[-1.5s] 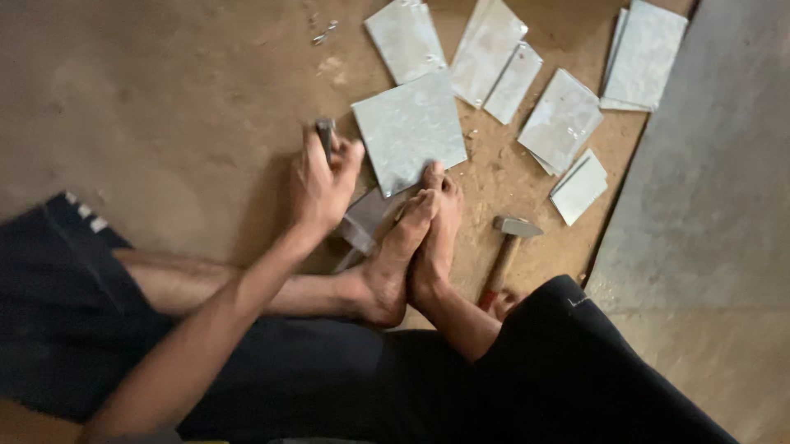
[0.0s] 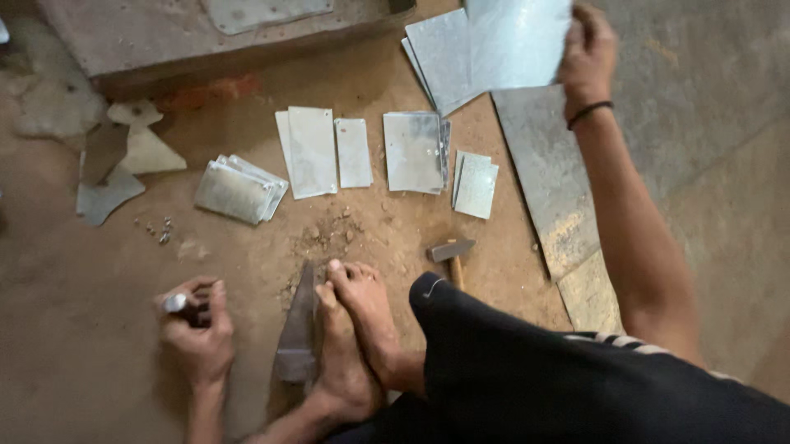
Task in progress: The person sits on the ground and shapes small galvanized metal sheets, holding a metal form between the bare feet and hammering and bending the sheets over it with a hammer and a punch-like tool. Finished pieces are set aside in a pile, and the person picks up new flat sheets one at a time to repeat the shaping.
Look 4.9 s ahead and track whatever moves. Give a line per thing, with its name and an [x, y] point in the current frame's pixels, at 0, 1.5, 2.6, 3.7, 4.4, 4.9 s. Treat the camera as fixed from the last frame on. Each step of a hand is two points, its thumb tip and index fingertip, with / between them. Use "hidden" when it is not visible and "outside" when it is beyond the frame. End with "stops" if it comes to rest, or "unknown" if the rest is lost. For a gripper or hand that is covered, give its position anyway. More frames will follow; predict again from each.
large square galvanized sheet: [518, 39] [443, 51] [442, 60] stops
right hand: [570, 16]/outside [432, 99]/[481, 33] [434, 116]/[476, 41] [429, 112]/[464, 58] [434, 103]/[470, 71] [405, 191]/[453, 156]

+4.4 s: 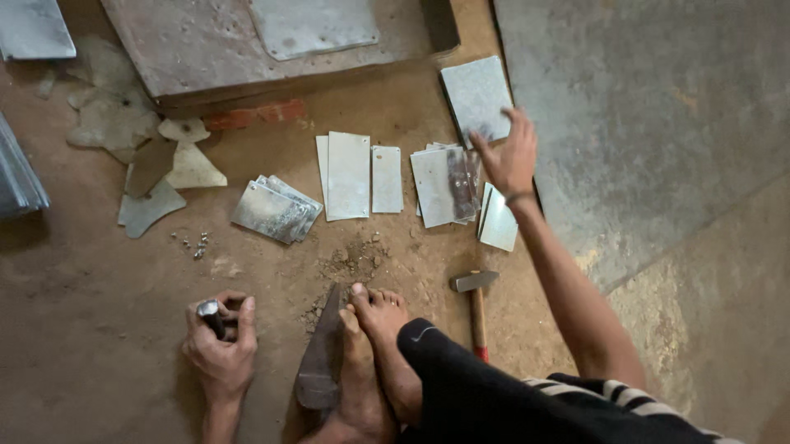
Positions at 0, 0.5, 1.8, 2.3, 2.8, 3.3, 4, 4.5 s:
right hand: [466, 136]/[504, 108] [433, 220]/[483, 190] [474, 213]/[487, 209] [434, 217]/[484, 196] [461, 203]/[480, 188] [450, 221]/[468, 209] [460, 206]/[462, 203] [450, 192]/[472, 183]

